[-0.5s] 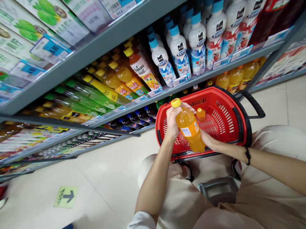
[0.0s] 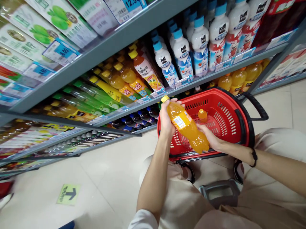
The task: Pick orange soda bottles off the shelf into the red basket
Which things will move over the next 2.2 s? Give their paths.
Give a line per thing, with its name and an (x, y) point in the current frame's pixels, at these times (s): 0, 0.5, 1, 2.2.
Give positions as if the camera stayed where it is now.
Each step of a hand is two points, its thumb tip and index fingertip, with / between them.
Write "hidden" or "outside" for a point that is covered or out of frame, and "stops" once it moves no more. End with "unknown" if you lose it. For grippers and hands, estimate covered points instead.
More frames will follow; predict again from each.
orange soda bottle with yellow cap: (186, 125) (178, 110) (179, 112) (185, 119)
left hand: (169, 100)/(175, 101) (150, 96)/(157, 95) (150, 97)/(159, 94) (179, 105)/(174, 102)
right hand: (196, 125)/(186, 134) (195, 122)/(196, 113) (202, 116)/(191, 126) (195, 123)/(195, 135)

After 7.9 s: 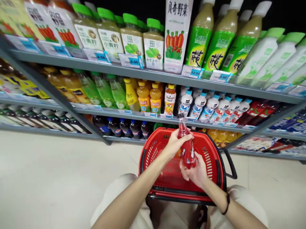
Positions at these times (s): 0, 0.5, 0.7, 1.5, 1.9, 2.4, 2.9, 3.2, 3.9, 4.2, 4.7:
red Sting drink bottle with black cap: (186, 144) (180, 143) (180, 143) (183, 146) (187, 146) (188, 148) (197, 150) (191, 145) (191, 149) stops
left hand: (194, 136)/(189, 131) (168, 119)/(177, 125) (166, 118)/(172, 126) (187, 133)/(185, 131) (194, 139)/(192, 136) (194, 138)/(190, 135) unknown
right hand: (193, 151)/(182, 157) (188, 158)/(190, 152) (192, 152)/(186, 159) (192, 156)/(182, 161) (195, 151)/(183, 164) (195, 151)/(182, 166) (199, 156)/(191, 184) (197, 153)/(185, 167) (191, 155)/(184, 172) (192, 158)/(183, 172) (193, 158)/(184, 174)

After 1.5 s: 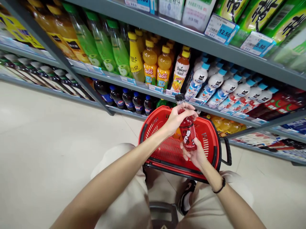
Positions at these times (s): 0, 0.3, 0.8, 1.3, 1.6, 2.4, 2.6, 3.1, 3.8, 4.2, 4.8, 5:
red Sting drink bottle with black cap: (187, 126) (192, 126) (191, 128) (200, 132) (196, 127) (195, 131) stops
left hand: (196, 112)/(193, 110) (204, 118)/(200, 116) (202, 119)/(197, 116) unknown
right hand: (194, 137)/(182, 141) (199, 134)/(183, 144) (198, 134)/(181, 146) (202, 139)/(188, 163) (200, 135)/(185, 146) (193, 137)/(182, 151) (193, 140)/(181, 151) (194, 140)/(182, 153) (193, 140)/(181, 151) stops

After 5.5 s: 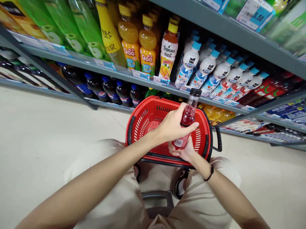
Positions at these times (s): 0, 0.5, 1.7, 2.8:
red Sting drink bottle with black cap: (186, 120) (189, 121) (188, 121) (184, 112)
left hand: (198, 125)/(189, 116) (199, 127)/(191, 117) (198, 126)/(190, 117) (194, 112)/(185, 98)
right hand: (182, 131)/(172, 142) (185, 130)/(173, 142) (184, 129)/(173, 141) (188, 123)/(175, 132)

